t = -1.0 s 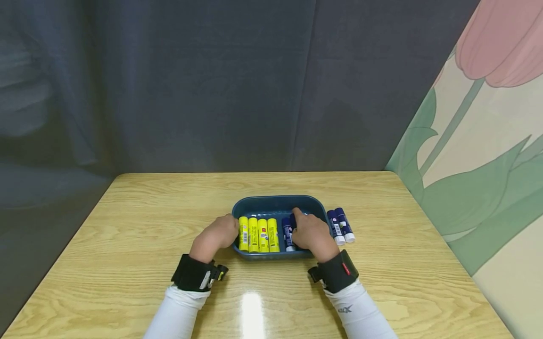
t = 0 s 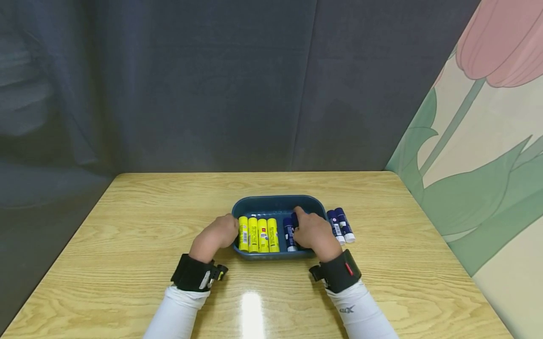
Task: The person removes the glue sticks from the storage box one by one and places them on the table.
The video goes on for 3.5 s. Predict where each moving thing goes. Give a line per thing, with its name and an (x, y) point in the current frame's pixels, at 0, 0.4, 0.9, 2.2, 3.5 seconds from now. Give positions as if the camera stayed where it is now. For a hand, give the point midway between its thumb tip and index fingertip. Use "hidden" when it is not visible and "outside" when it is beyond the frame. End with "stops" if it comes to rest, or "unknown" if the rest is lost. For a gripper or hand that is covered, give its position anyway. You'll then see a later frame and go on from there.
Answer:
blue glue stick with white base: (296, 223) (297, 222) (299, 221) (308, 213) hidden
right hand: (301, 220) (303, 219) (305, 217) (314, 209) unknown

